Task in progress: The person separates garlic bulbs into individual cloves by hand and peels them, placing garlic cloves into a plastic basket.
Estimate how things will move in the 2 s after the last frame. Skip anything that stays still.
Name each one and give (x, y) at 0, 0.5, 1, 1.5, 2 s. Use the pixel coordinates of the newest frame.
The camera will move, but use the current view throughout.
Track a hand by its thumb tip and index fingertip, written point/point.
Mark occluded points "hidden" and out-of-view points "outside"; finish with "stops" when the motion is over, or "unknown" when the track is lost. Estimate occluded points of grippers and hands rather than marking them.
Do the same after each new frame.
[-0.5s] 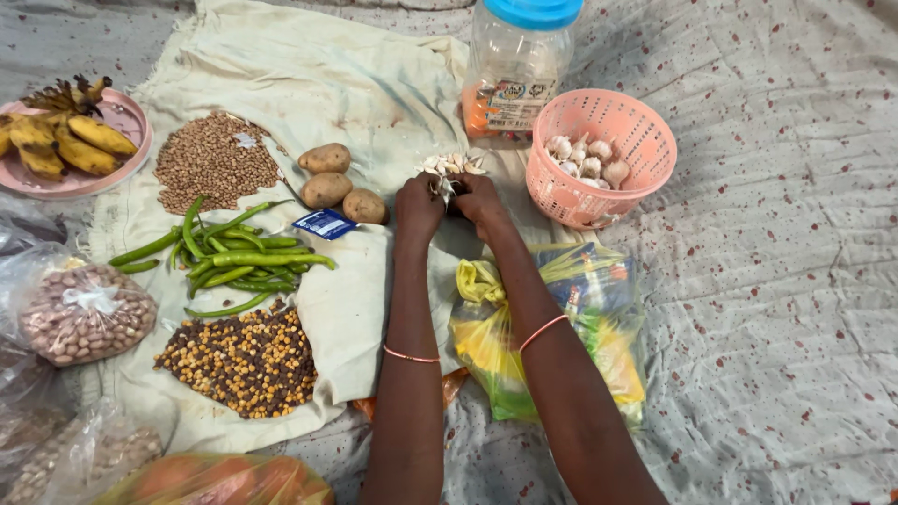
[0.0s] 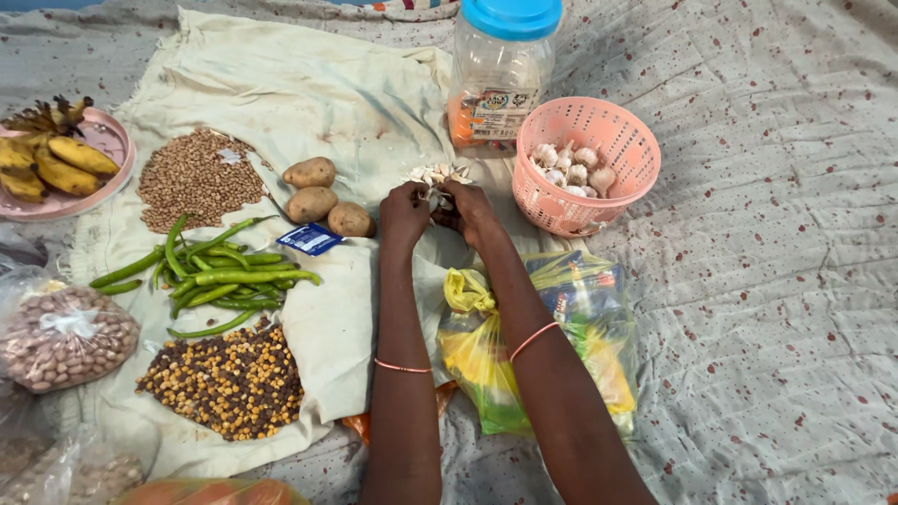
handful of garlic cloves: (436, 196) (437, 198) (443, 189) (457, 165) (553, 142)
left hand: (426, 200)/(425, 187) (425, 198)/(434, 180) (430, 193)/(434, 170) (452, 174)/(451, 150) (540, 162)/(554, 126)
right hand: (445, 184)/(438, 188) (452, 181)/(440, 183) (460, 170)/(446, 173) (456, 173)/(451, 148) (553, 141)/(559, 114)

